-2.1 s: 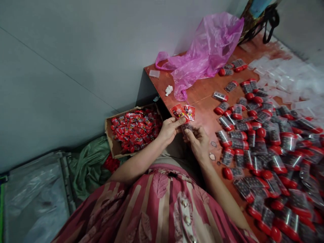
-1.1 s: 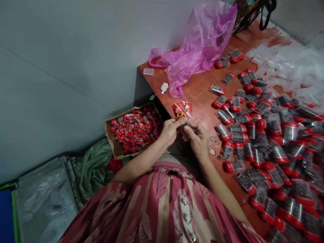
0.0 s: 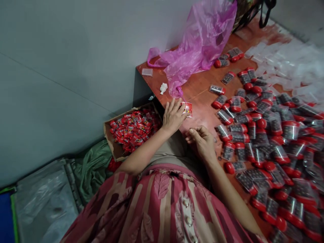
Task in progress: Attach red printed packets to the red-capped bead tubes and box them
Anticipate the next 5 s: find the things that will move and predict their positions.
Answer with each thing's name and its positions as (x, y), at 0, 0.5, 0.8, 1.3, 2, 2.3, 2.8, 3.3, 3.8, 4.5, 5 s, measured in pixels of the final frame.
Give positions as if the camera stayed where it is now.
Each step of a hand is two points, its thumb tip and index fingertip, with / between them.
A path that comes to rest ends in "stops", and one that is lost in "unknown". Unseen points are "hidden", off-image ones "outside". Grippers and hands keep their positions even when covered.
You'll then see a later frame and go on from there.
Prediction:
red printed packet: (188, 109) (188, 109) (190, 109) (185, 116) (183, 111) (185, 113) (190, 112) (188, 111) (194, 121) (186, 111) (189, 114)
red-capped bead tube: (219, 102) (219, 102) (219, 102) (219, 102) (191, 127) (193, 127) (194, 124) (191, 124) (188, 132) (187, 126) (188, 129)
left hand: (189, 115)/(188, 107) (188, 112)/(192, 110) (189, 117)/(186, 111) (187, 115)/(184, 119) (185, 110)/(183, 114) (188, 111)/(186, 115) (194, 118)/(191, 122) (192, 118)/(190, 119) (194, 128)/(187, 133) (189, 116)/(189, 121) (194, 123)/(195, 127)
right hand: (191, 129)/(191, 131) (197, 115)/(199, 114) (192, 113)/(195, 108) (223, 101)/(216, 100) (190, 129)/(191, 127) (192, 128)/(193, 127) (192, 127)/(194, 127) (194, 128)/(195, 124) (203, 122)/(205, 114) (188, 133)/(190, 130) (188, 133)/(191, 132)

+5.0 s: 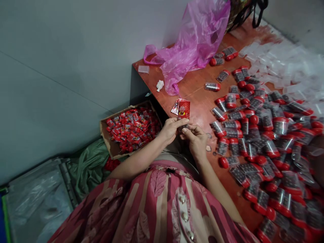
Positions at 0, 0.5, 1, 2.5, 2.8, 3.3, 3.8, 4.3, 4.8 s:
red printed packet: hidden hidden (182, 106) (183, 108) (174, 107) (170, 103) (179, 104) (181, 104) (185, 105)
red-capped bead tube: (213, 86) (213, 86) (213, 86) (211, 86) (204, 94) (185, 115) (183, 116) (185, 116) (187, 119)
left hand: (189, 119)/(190, 123) (187, 120)/(186, 124) (174, 116)/(173, 112) (185, 111)/(181, 115) (177, 106)/(174, 111) (171, 103)/(172, 105) (182, 105)/(181, 109) (188, 110)/(186, 113) (192, 113)/(189, 118)
right hand: (184, 129)/(186, 128) (185, 125)/(190, 125) (191, 122)/(193, 121) (208, 82)/(207, 85) (205, 94)/(206, 86) (186, 120)/(188, 120) stops

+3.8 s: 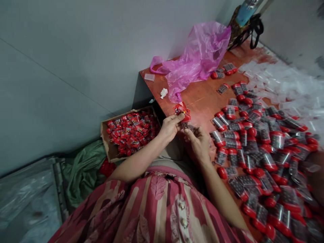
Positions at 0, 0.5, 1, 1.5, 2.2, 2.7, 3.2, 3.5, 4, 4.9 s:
red printed packet: (182, 112) (184, 112) (187, 114) (184, 113) (184, 115) (185, 116) (189, 117) stops
left hand: (185, 114)/(183, 117) (190, 119)/(188, 121) (194, 122)/(190, 126) (194, 127)/(191, 128) (186, 123)/(185, 128) (184, 124)/(183, 133) (183, 125)/(184, 128) (182, 125)/(183, 129) (181, 125)/(182, 129) (183, 125)/(183, 128)
right hand: (187, 130)/(188, 128) (187, 128)/(189, 128) (188, 129)/(190, 129) (191, 132)/(192, 130) (190, 133)/(192, 134) (189, 134)/(189, 131) (189, 133)/(190, 133) stops

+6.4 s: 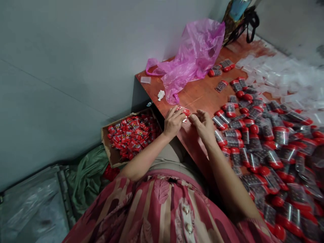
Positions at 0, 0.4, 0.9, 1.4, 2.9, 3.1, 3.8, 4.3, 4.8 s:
red printed packet: (184, 112) (173, 115) (159, 115) (166, 113) (169, 116) (169, 115) (185, 118) (184, 118) (187, 119)
red-capped bead tube: (221, 86) (221, 86) (221, 86) hidden (203, 109) (189, 126) (188, 131) stops
crumpled white tissue: (161, 95) (161, 95) (159, 95) (167, 100) stops
left hand: (185, 117)/(189, 116) (173, 118)/(175, 121) (161, 118)/(161, 120) (169, 116)/(168, 119) (170, 117)/(170, 119) (171, 117)/(171, 119) (190, 124)/(188, 127) (189, 124)/(188, 127) (193, 127)/(189, 130)

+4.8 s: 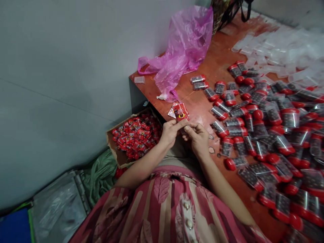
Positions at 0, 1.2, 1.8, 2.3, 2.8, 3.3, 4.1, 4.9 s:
red printed packet: hidden (181, 107) (182, 111) (177, 116) (165, 109) (172, 109) (179, 105) (179, 106)
red-capped bead tube: (200, 86) (200, 86) (200, 86) (195, 96) (189, 108) (183, 121) stops
red-capped bead tube: (198, 79) (198, 79) (198, 79) (193, 78) (189, 76) stops
left hand: (187, 120)/(186, 124) (183, 113)/(186, 109) (180, 115)/(181, 117) (177, 116)/(176, 122) (164, 110)/(165, 111) (171, 108)/(172, 111) (181, 110)/(181, 112) (185, 113)/(183, 114)
right hand: (186, 128)/(188, 127) (190, 124)/(191, 126) (185, 113)/(190, 107) unknown

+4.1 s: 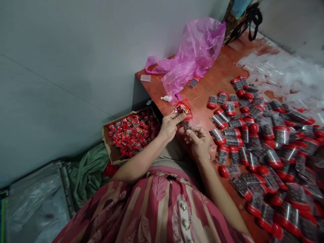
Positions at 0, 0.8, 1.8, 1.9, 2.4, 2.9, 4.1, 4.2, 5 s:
red printed packet: (184, 109) (184, 110) (185, 114) (185, 114) (179, 116) (183, 123) (186, 120) stops
red-capped bead tube: (187, 123) (188, 124) (189, 128) (189, 128) (186, 128) (186, 136) stops
left hand: (186, 114)/(185, 116) (189, 117)/(187, 118) (186, 118)/(190, 123) (186, 118)/(189, 122) (187, 120)/(189, 123) (191, 130)/(192, 133) (187, 133)/(188, 130) (185, 132)/(188, 131) (186, 132)/(189, 133)
right hand: (187, 131)/(190, 131) (187, 131)/(191, 133) (189, 132)/(190, 134) (188, 132)/(190, 134) (185, 134)/(188, 136) (183, 139)/(186, 142) (194, 133)/(192, 130) stops

